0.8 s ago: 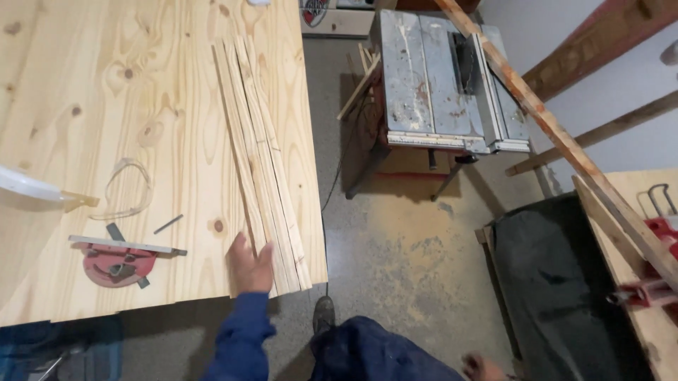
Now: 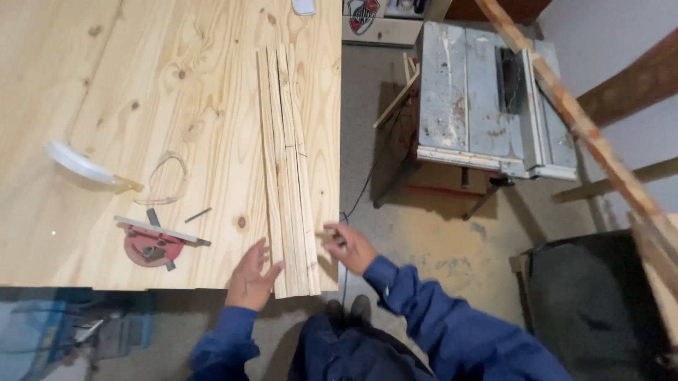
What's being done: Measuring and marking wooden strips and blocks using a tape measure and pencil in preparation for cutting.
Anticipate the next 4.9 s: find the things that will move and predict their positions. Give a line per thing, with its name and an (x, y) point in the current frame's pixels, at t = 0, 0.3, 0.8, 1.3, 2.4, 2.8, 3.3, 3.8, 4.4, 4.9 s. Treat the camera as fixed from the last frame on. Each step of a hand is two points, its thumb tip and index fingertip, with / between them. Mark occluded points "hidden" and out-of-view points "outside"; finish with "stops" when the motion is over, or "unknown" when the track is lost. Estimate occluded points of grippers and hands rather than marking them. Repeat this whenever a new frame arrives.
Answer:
bundle of pale wooden strips: (291, 167) (291, 167) (288, 147) (289, 144) (293, 146) (296, 149) (293, 152) stops
single pale wooden strip: (269, 169) (269, 169) (268, 139) (269, 139) (270, 148) (273, 151) (263, 157) (268, 153) (269, 151) (269, 145)
left hand: (281, 259)/(260, 237) (272, 183)/(257, 172) (284, 161)/(265, 143) (285, 159)/(267, 138) (273, 270)/(253, 261) (273, 275)/(261, 277) (255, 277)/(252, 288) (271, 273)/(260, 279) (280, 256)/(258, 244) (319, 181)/(268, 161)
right hand: (324, 242)/(326, 223) (308, 187)/(319, 170) (293, 168)/(309, 148) (295, 171)/(311, 148) (311, 290)/(313, 258) (297, 285)/(309, 255) (296, 283)/(310, 257) (297, 285)/(310, 256) (304, 272)/(314, 252) (299, 251)/(311, 227)

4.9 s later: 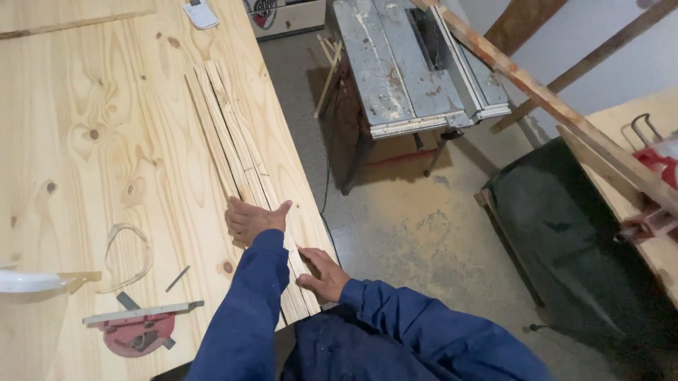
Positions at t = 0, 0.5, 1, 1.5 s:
bundle of pale wooden strips: (251, 182) (253, 182) (257, 181) (213, 208)
single pale wooden strip: (227, 185) (227, 186) (238, 180) (188, 207)
left hand: (290, 202)/(231, 200) (280, 206)/(238, 199) (281, 206)/(235, 197) (229, 242)/(200, 232)
right hand: (297, 278)/(298, 249) (301, 283)/(300, 253) (311, 276)/(312, 251) (311, 284)/(313, 267)

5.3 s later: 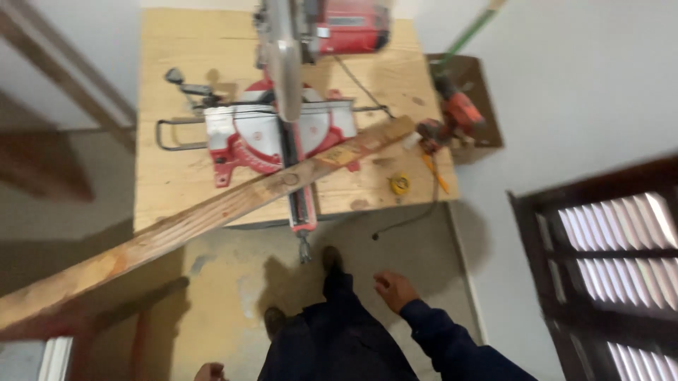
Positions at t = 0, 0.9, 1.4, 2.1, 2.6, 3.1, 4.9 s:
yellow tape measure: (399, 185) (399, 185) (379, 205) (334, 247) (331, 259) (329, 254) hidden
orange carpenter pencil: (436, 175) (436, 175) (436, 175) (436, 175) (423, 164) (448, 191) outside
left hand: (219, 361)/(226, 359) (288, 364)/(285, 353) unknown
right hand: (375, 284)/(374, 277) (324, 162)/(318, 156) (379, 185)/(375, 171) (353, 220)/(337, 192) (430, 175)/(431, 177) (450, 203)/(452, 204) outside

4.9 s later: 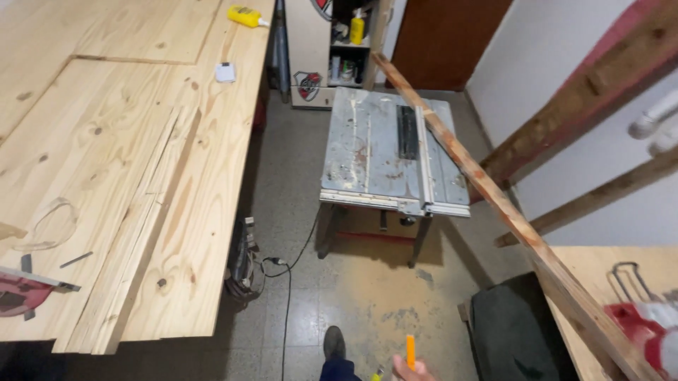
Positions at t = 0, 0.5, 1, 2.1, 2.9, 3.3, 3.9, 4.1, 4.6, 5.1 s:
single pale wooden strip: (127, 212) (127, 212) (127, 212) (136, 212) (133, 216) (122, 216) (125, 217) (133, 215) (140, 216) (142, 217)
yellow tape measure: hidden hidden (262, 324) (185, 371) (159, 377) (163, 380) outside outside (146, 366) (136, 327)
orange carpenter pencil: (410, 352) (344, 322) (277, 291) (137, 326) (105, 333) (111, 339) (112, 347) (100, 346) (82, 324) (62, 299)

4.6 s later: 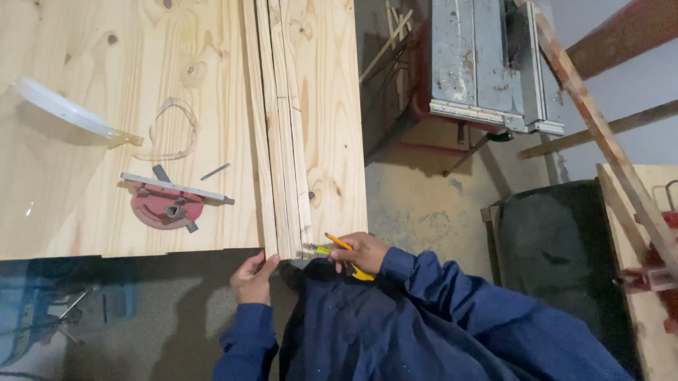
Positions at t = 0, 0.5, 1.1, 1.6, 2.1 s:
yellow tape measure: (359, 272) (316, 238) (326, 237) (333, 241) (340, 241)
orange carpenter pencil: (340, 242) (285, 215) (298, 213) (307, 217) (316, 218)
right hand: (330, 248)/(333, 264) (284, 238)/(295, 233) (294, 233)/(314, 219) (303, 234)/(314, 234) (307, 235)/(323, 237)

